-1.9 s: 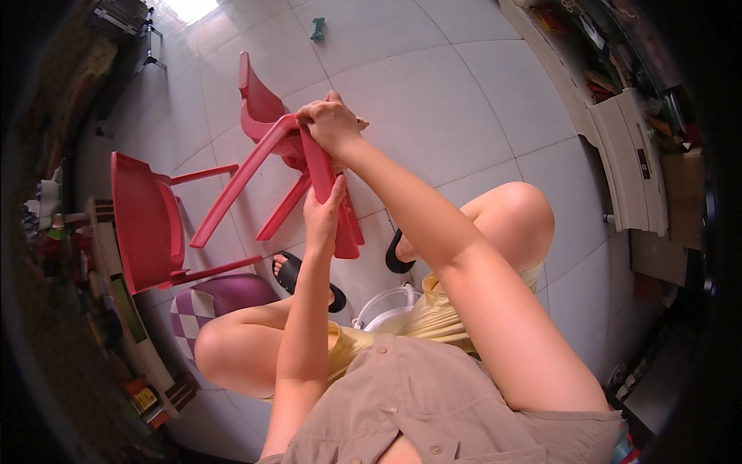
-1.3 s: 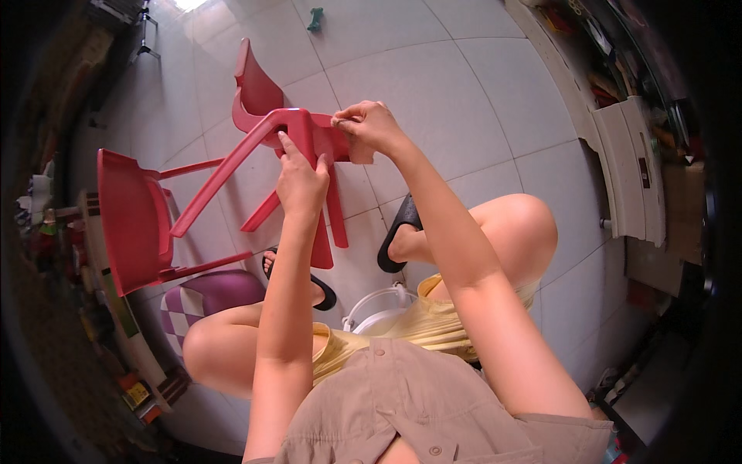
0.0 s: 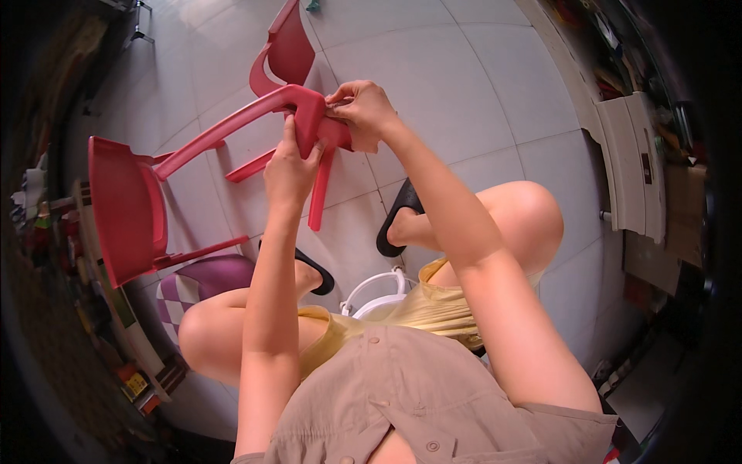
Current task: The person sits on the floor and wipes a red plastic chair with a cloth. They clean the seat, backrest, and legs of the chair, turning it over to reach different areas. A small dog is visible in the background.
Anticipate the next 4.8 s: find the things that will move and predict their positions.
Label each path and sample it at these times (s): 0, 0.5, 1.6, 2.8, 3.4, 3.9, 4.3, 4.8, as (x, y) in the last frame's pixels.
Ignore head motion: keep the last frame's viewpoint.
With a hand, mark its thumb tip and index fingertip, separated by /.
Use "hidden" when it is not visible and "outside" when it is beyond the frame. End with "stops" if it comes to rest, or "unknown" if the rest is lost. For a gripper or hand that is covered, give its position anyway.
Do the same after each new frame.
pinkish-brown cloth: (362, 135) (368, 137) (384, 145) (380, 121) (363, 133) (337, 117) (338, 132) (332, 128)
right hand: (329, 112)/(332, 107) (339, 119)/(344, 112) (347, 126)/(353, 118) (372, 84)/(371, 86) (334, 114)/(337, 107) (329, 106)/(328, 99) (330, 108)/(327, 103) (328, 90)/(327, 89)

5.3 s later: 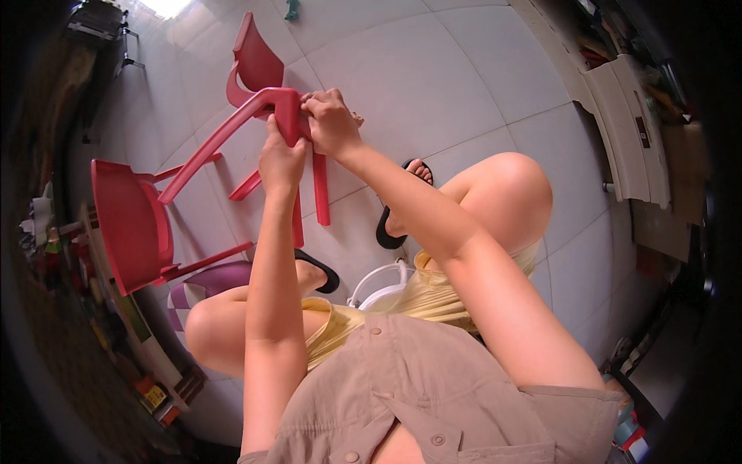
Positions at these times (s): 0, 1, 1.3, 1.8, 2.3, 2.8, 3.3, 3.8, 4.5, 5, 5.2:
red plastic chair: (289, 119) (292, 116) (294, 113) (292, 112) (293, 111) (291, 112) (303, 114) (284, 150) (280, 159) (292, 158) (289, 156)
pinkish-brown cloth: (311, 123) (340, 131) (359, 135) (341, 131) (359, 122) (340, 126) (373, 137) (309, 163) (290, 144) (303, 171) (298, 153)
left hand: (302, 138)/(271, 114) (306, 138)/(277, 116) (303, 138)/(278, 112) (303, 137)/(278, 111) (303, 135)/(279, 110) (302, 135)/(279, 112) (293, 155)/(283, 120) (267, 154)/(268, 156) (258, 150)/(264, 158) (270, 148)/(274, 157) (274, 151)/(274, 160)
right hand: (311, 113)/(303, 109) (321, 106)/(325, 100) (330, 115)/(334, 106) (314, 109)/(320, 99) (344, 102)/(348, 97) (310, 101)/(315, 94) (336, 115)/(341, 111) (280, 139)/(281, 131) (263, 129)/(261, 124) (280, 148)/(279, 141) (263, 120)/(263, 113)

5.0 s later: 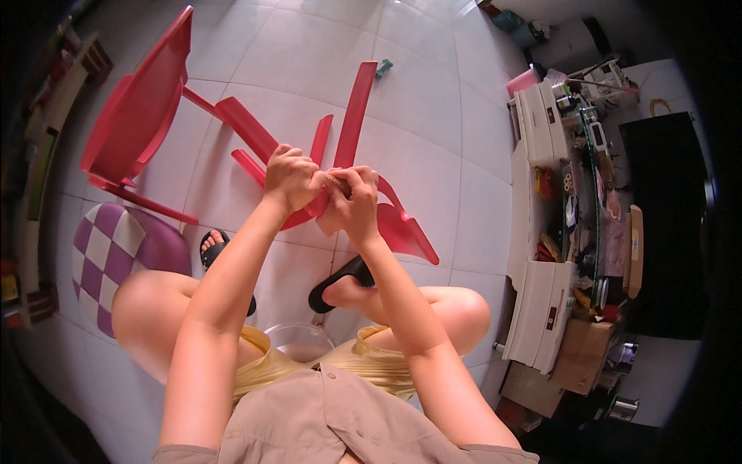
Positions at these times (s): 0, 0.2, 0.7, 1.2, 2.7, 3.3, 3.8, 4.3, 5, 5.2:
pinkish-brown cloth: (332, 213) (336, 197) (353, 103) (344, 149) (340, 103) (329, 222) (331, 218) (346, 152) (344, 126) (345, 177)
right hand: (329, 181)/(333, 176) (333, 148)/(338, 144) (356, 63)/(363, 63) (353, 102)/(356, 102) (348, 67)/(355, 61) (334, 186)/(338, 181) (332, 165)/(339, 161) (344, 94)/(351, 93) (338, 79)/(346, 76) (339, 124)/(345, 121)

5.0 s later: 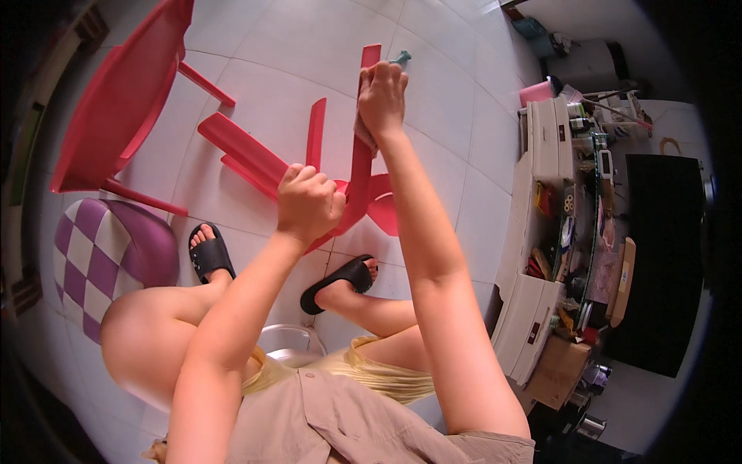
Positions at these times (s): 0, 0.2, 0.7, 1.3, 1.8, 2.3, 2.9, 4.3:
pinkish-brown cloth: (363, 128) (360, 187) (331, 261) (352, 191) (325, 257) (358, 216) (345, 235) (345, 232)
right hand: (363, 73)/(373, 71) (360, 127)/(367, 124) (342, 215)/(346, 209) (352, 130)/(359, 127) (336, 224)/(342, 218) (372, 170)/(377, 173) (360, 206)/(358, 196) (360, 200)/(360, 195)

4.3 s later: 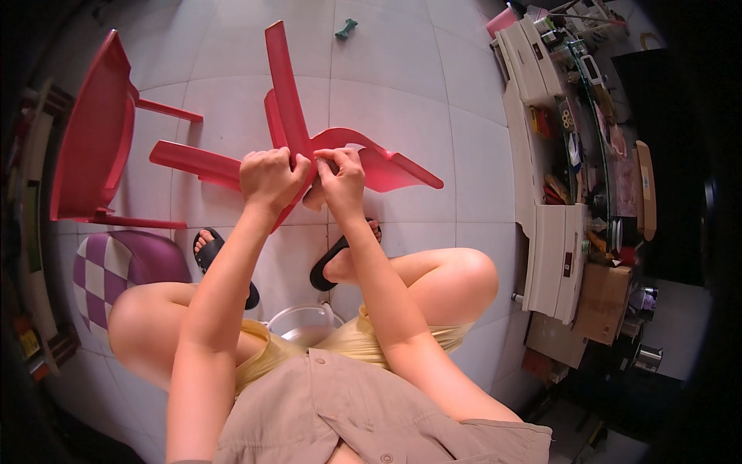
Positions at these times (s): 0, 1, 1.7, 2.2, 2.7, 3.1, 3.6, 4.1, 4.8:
pinkish-brown cloth: (315, 194) (324, 174) (329, 194) (347, 176) (346, 156) (329, 172) (329, 169) (324, 183) (351, 153)
left hand: (299, 155)/(285, 168) (311, 148)/(290, 167) (314, 148)/(292, 166) (315, 147)/(293, 166) (314, 146)/(293, 166) (314, 147)/(293, 167) (311, 147)/(293, 164) (319, 151)/(294, 167) (320, 149)/(296, 166)
right hand: (320, 159)/(319, 154) (328, 152)/(324, 140) (338, 150)/(332, 140) (355, 141)/(350, 132) (349, 140)/(342, 133) (331, 137)/(329, 132) (336, 144)/(330, 137) (328, 150)/(325, 143) (362, 125)/(361, 119)

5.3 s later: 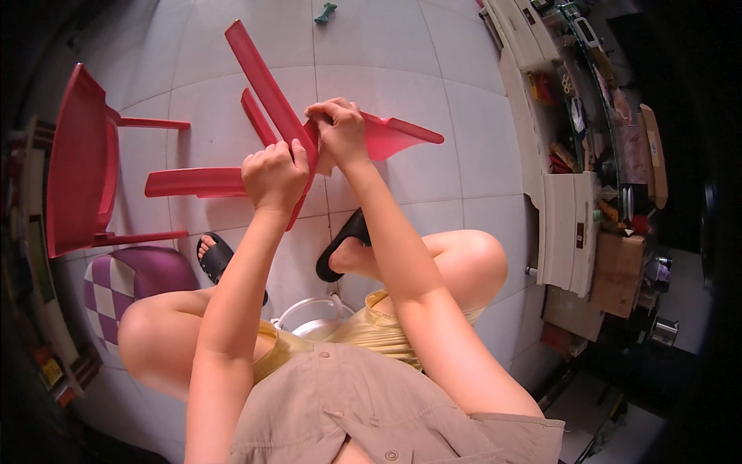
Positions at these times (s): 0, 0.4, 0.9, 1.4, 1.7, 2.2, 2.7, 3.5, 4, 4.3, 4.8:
red plastic chair: (308, 155) (309, 153) (311, 141) (313, 135) (315, 137) (281, 142) (273, 146) (273, 146) (268, 143) (265, 147) (265, 148)
pinkish-brown cloth: (326, 157) (395, 119) (354, 125) (397, 145) (409, 157) (327, 137) (348, 146) (379, 177) (342, 110) (361, 114) (324, 110)
left hand: (295, 142)/(286, 161) (297, 139)/(284, 151) (316, 135)/(310, 103) (312, 134)/(311, 105) (312, 135)/(311, 107) (267, 133)/(265, 104) (287, 110)/(319, 112) (382, 165)/(382, 154) (287, 107)/(289, 78) (285, 113)/(286, 90) (285, 112)/(283, 97)
right hand: (320, 114)/(313, 112) (397, 81)/(399, 74) (350, 103)/(348, 96) (362, 130)/(363, 108) (377, 141)/(374, 114) (332, 119)/(324, 99) (352, 130)/(356, 108) (394, 165)/(399, 149) (346, 98)/(345, 89) (371, 102)/(365, 95) (332, 107)/(327, 99)

